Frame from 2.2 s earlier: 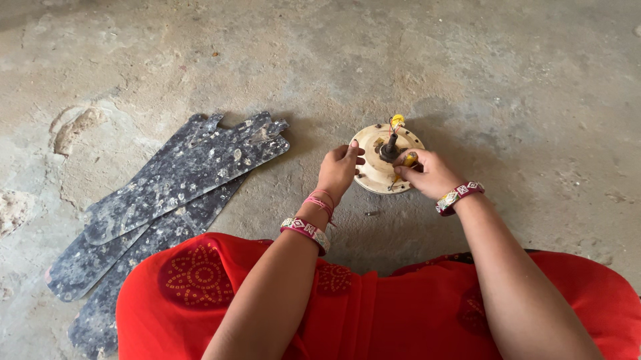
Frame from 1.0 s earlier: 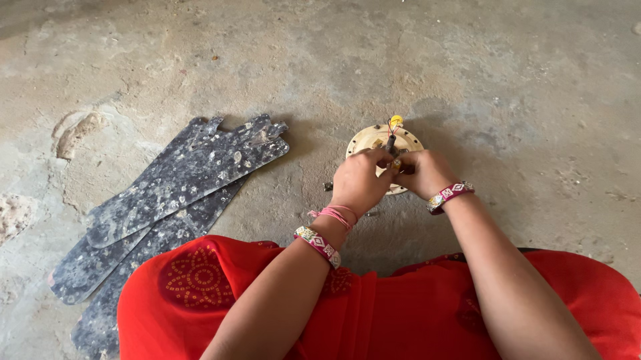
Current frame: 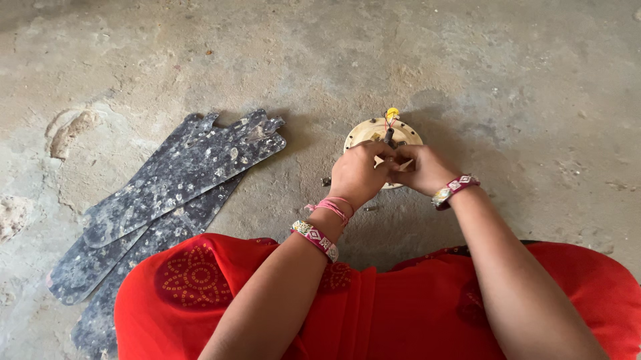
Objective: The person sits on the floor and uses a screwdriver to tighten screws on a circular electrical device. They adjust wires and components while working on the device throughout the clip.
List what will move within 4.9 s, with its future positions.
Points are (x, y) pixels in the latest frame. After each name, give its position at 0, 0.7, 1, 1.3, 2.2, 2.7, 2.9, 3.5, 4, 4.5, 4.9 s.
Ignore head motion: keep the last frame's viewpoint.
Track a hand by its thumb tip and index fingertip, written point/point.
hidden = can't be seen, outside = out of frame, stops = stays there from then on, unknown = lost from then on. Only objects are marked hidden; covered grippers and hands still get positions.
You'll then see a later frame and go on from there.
yellow-handled screwdriver: (390, 166) (389, 166) hidden hidden hidden (390, 168) (389, 169) (399, 167) (415, 148) (433, 171) (432, 179)
left hand: (394, 167)/(392, 158) (389, 165)/(394, 156) (398, 165)/(387, 155) (394, 161)/(388, 154) (399, 170)/(392, 163) (390, 162)/(386, 158) (386, 163)/(390, 157) (344, 131)/(343, 133) (271, 88)/(252, 81) (363, 161)/(361, 167) (364, 157)/(369, 174)
right hand: (388, 177)/(390, 165) (388, 175)/(386, 167) (390, 172)/(390, 168) (384, 170)/(380, 158) (388, 179)/(389, 171) (386, 175)/(389, 167) (387, 176)/(389, 168) (396, 175)/(401, 169) (409, 154)/(411, 146) (440, 176)/(436, 168) (436, 183)/(434, 175)

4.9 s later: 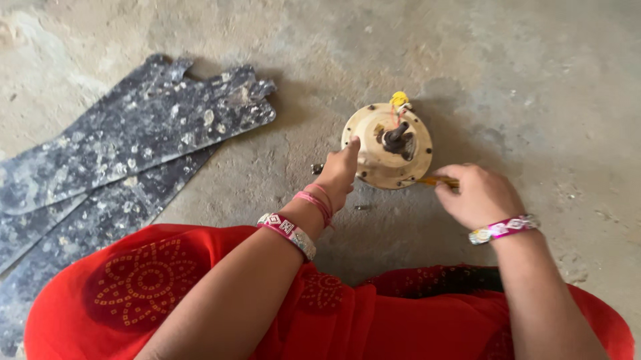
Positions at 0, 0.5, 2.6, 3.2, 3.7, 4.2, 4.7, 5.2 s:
yellow-handled screwdriver: (434, 181) (428, 182) (402, 182) hidden hidden hidden hidden (410, 180)
round cream ceiling fan motor: (388, 144) (386, 143) (404, 142) (389, 151) (396, 144) (410, 143) (406, 139) (403, 136)
left hand: (355, 137)/(353, 155) (350, 141)/(349, 159) (350, 134)/(360, 102) (360, 163)/(355, 156) (363, 167)/(358, 172) (382, 161)/(373, 168) (379, 160)/(368, 165) (377, 163)/(365, 165)
right hand: (439, 187)/(436, 176) (436, 187)/(433, 175) (413, 184)/(414, 184) (419, 187)/(418, 191) (426, 188)/(423, 188) (420, 180)/(423, 187) (418, 179)/(418, 186) (418, 177)/(426, 191)

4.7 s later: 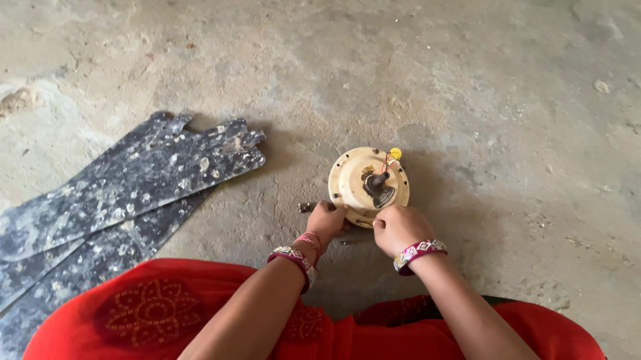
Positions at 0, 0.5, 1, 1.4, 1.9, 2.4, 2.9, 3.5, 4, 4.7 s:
yellow-handled screwdriver: hidden (374, 223) (387, 229) (355, 229) (360, 229) (369, 228) (371, 222) (369, 225) (365, 226) (360, 227)
right hand: (378, 222)/(379, 228) (380, 220)/(389, 232) (379, 231)/(384, 227) (357, 234)/(370, 239) (363, 228)/(373, 236) (373, 224)/(373, 235) (367, 221)/(374, 219) (375, 225)/(378, 222) (370, 226)/(372, 224) (363, 226)/(372, 233)

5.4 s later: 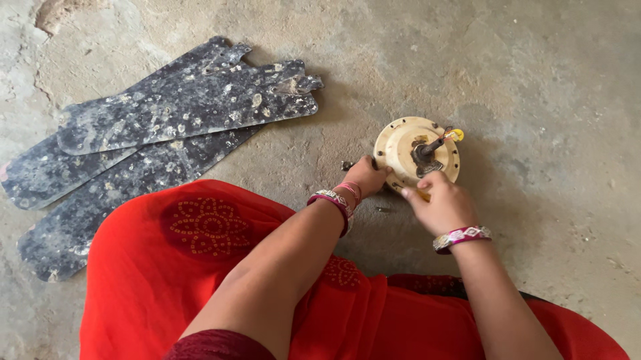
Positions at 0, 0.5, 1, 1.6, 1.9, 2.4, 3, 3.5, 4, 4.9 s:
yellow-handled screwdriver: (420, 194) (409, 189) (407, 191) (404, 194) (415, 196) (428, 191) (408, 188) hidden hidden (400, 190)
left hand: (390, 169)/(374, 165) (390, 168)/(373, 165) (390, 170)/(374, 168) (389, 170)/(373, 166) (389, 171)/(373, 166) (393, 169)/(378, 167) (390, 169)/(377, 167) (390, 168)/(373, 165) (387, 171)/(374, 165) (376, 99)/(370, 87)
right hand: (410, 193)/(423, 187) (413, 191)/(418, 196) (412, 203)/(412, 204) (408, 193)/(413, 204) (415, 191)/(413, 205) (423, 193)/(423, 186) (414, 191)/(416, 196) (410, 194)/(411, 203) (408, 189)/(411, 195) (395, 200)/(396, 193)

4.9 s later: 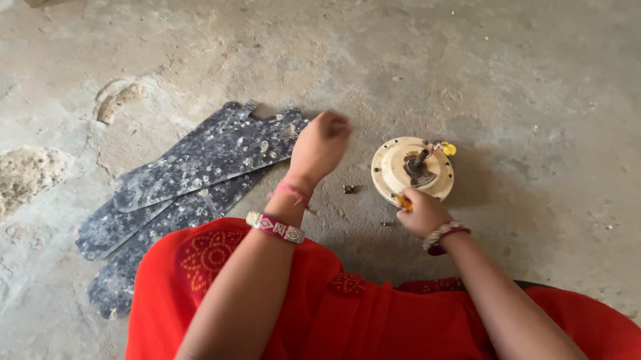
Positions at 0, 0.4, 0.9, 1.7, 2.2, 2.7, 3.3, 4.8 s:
yellow-handled screwdriver: (403, 202) (380, 217) (386, 221) (375, 223) (404, 197) (422, 192) (417, 192) (408, 198)
left hand: (347, 130)/(343, 122) (344, 119)/(349, 120) (345, 123)/(349, 125) (346, 125)/(349, 127) (346, 130)/(349, 132) (381, 185)/(382, 194) (389, 180)/(382, 190) (386, 179)/(387, 192)
right hand: (400, 212)/(401, 206) (379, 225)/(385, 222) (386, 233)/(390, 220) (381, 227)/(376, 219) (397, 202)/(401, 198) (431, 194)/(431, 189) (415, 194)/(415, 191) (412, 200)/(422, 205)

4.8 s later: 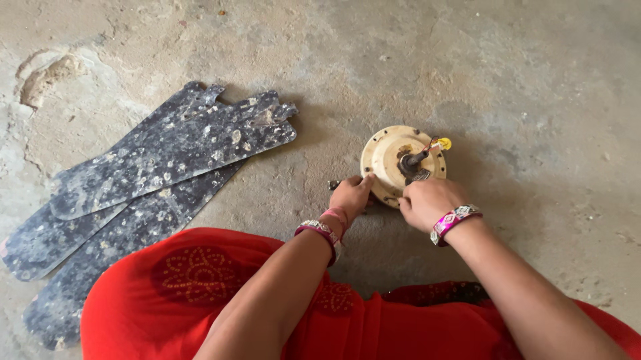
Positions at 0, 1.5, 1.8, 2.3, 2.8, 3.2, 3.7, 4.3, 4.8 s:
yellow-handled screwdriver: (398, 199) (394, 198) (413, 206) (405, 202) stops
right hand: (403, 203)/(412, 207) (406, 196)/(403, 197) (408, 213)/(415, 208) (412, 201)/(417, 203) (411, 197)/(414, 197) stops

